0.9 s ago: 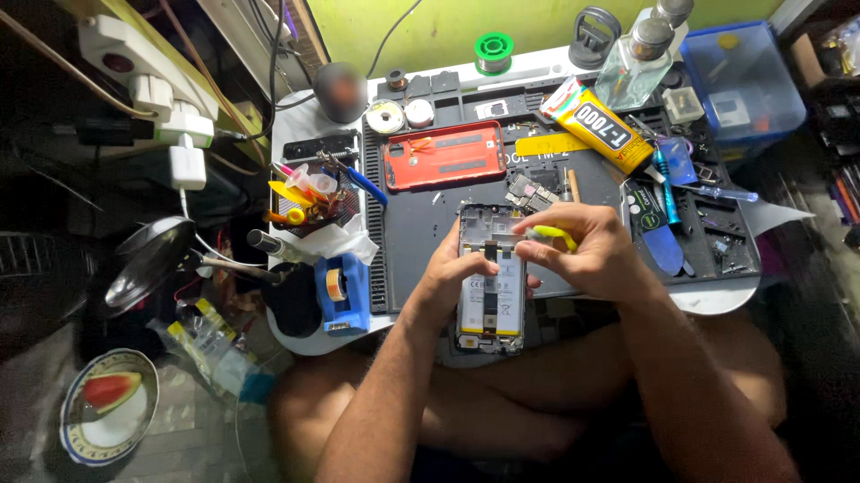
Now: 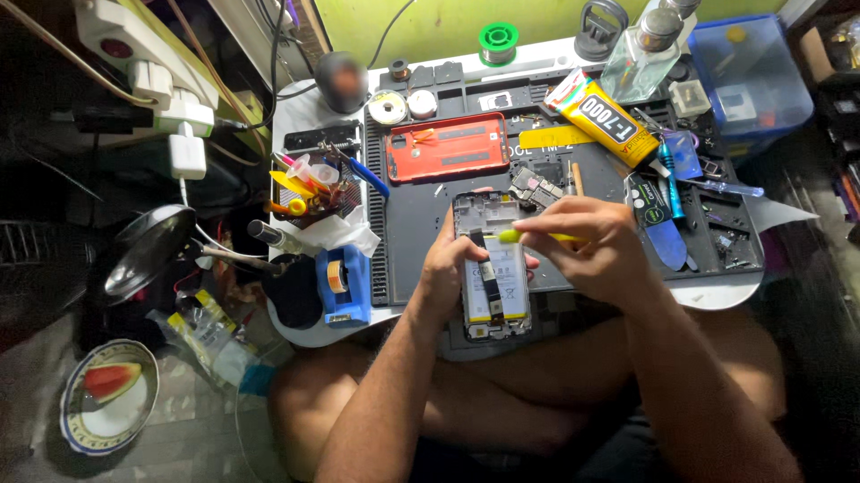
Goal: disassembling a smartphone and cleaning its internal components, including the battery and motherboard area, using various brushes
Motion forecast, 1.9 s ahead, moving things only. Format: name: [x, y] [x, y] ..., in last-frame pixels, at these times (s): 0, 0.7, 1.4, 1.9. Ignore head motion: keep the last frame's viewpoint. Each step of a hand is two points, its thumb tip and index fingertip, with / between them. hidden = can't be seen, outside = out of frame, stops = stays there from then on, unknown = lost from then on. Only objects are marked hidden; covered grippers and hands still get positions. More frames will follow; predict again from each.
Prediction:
small yellow-green brush: [540, 236] [529, 277] [554, 234] [545, 243]
left hand: [494, 256]/[498, 191] [483, 255]/[489, 191] [485, 253]/[492, 191] [481, 247]/[481, 187]
right hand: [522, 235]/[515, 224] [512, 287]/[504, 286] [536, 236]/[529, 231] [527, 251]/[523, 247]

